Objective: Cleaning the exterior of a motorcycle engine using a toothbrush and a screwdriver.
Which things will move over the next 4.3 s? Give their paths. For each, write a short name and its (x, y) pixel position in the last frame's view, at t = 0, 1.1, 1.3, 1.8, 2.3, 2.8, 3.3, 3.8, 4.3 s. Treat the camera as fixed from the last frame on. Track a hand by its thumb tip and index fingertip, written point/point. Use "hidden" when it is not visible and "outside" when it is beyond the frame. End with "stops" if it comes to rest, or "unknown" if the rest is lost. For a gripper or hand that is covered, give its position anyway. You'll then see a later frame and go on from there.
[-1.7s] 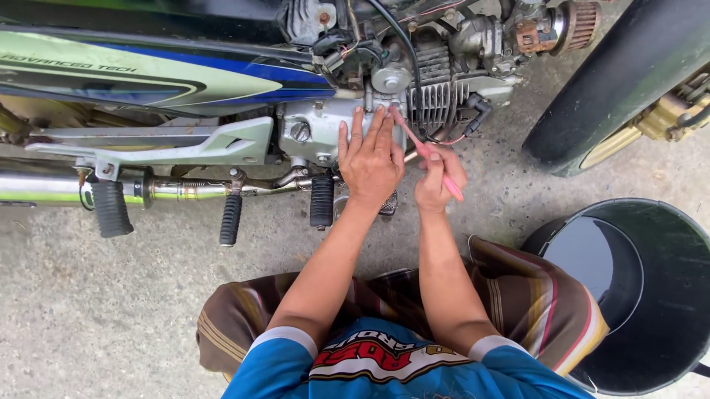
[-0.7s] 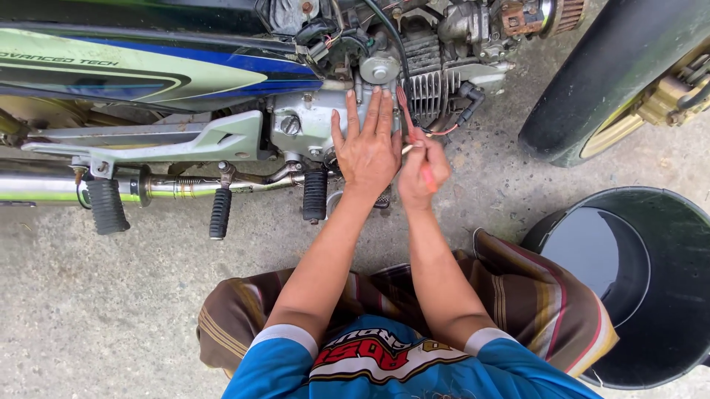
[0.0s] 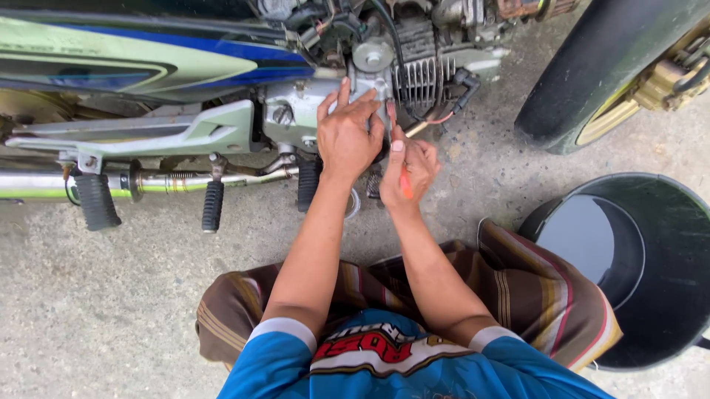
pink toothbrush: (399, 153) (412, 159) (439, 153) (424, 169) (364, 201) (350, 192) (340, 185) (373, 191) (418, 166)
left hand: (372, 113)/(376, 102) (360, 113)/(371, 102) (362, 118)/(371, 108) (377, 180)/(365, 151) (342, 189)/(340, 184) (329, 182)/(332, 176) (333, 168)/(344, 172) (340, 171)/(357, 160) (387, 181)/(370, 153)
right hand: (394, 144)/(394, 129) (409, 152)/(407, 146) (447, 151)/(431, 142) (423, 158)/(424, 162) (359, 198)/(360, 196) (338, 198)/(350, 194) (335, 185)/(340, 185) (367, 195)/(365, 189) (430, 161)/(427, 163)

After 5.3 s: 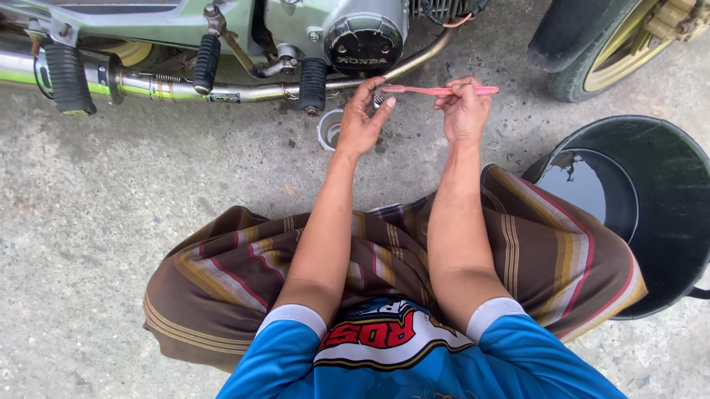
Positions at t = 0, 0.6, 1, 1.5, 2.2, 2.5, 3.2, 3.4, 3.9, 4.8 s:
pink toothbrush: (439, 91) (434, 83) (445, 82) (453, 75) (424, 81) (426, 81) (438, 77) (424, 78) (420, 74) (412, 97)
left hand: (393, 102)/(383, 78) (380, 87)/(382, 80) (397, 103)/(382, 81) (398, 106)/(384, 83) (398, 106)/(385, 85) (396, 107)/(387, 86) (397, 107)/(384, 86) (398, 107)/(385, 86) (400, 112)/(386, 88) (394, 103)/(390, 92)
right hand: (453, 85)/(450, 86) (424, 82)/(421, 80) (430, 85)/(430, 81) (433, 78)/(435, 76) (413, 82)/(416, 82) (417, 82)/(421, 83) (421, 77)/(422, 77) (411, 80)/(411, 79) (402, 82)/(403, 82) (414, 96)/(413, 92)

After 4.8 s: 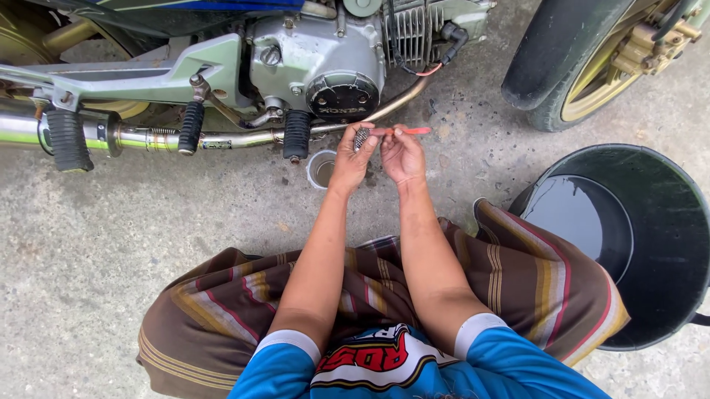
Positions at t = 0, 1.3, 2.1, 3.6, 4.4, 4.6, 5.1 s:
pink toothbrush: (397, 131) (424, 117) (397, 126) (388, 125) (400, 126) (438, 103) (439, 120)
left hand: (378, 138)/(374, 127) (357, 154)/(348, 149) (361, 121)/(371, 120) (358, 125)/(374, 122) (376, 111)/(382, 122) (381, 115)/(381, 118) (385, 114)/(390, 116)
right hand: (399, 130)/(398, 126) (422, 115)/(415, 109) (397, 120)/(392, 115) (382, 119)/(378, 117) (387, 123)/(384, 119) (433, 102)/(434, 95) (442, 115)/(439, 111)

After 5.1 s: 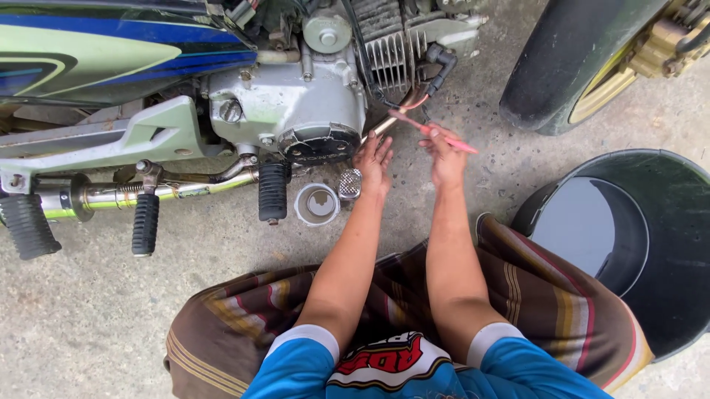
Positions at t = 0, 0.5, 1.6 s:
pink toothbrush: (433, 132) (423, 133) (389, 139)
left hand: (371, 131)/(377, 129) (364, 131)/(368, 129) (349, 136)/(367, 127)
right hand: (435, 127)/(431, 121) (432, 130)/(428, 127) (390, 134)/(387, 128)

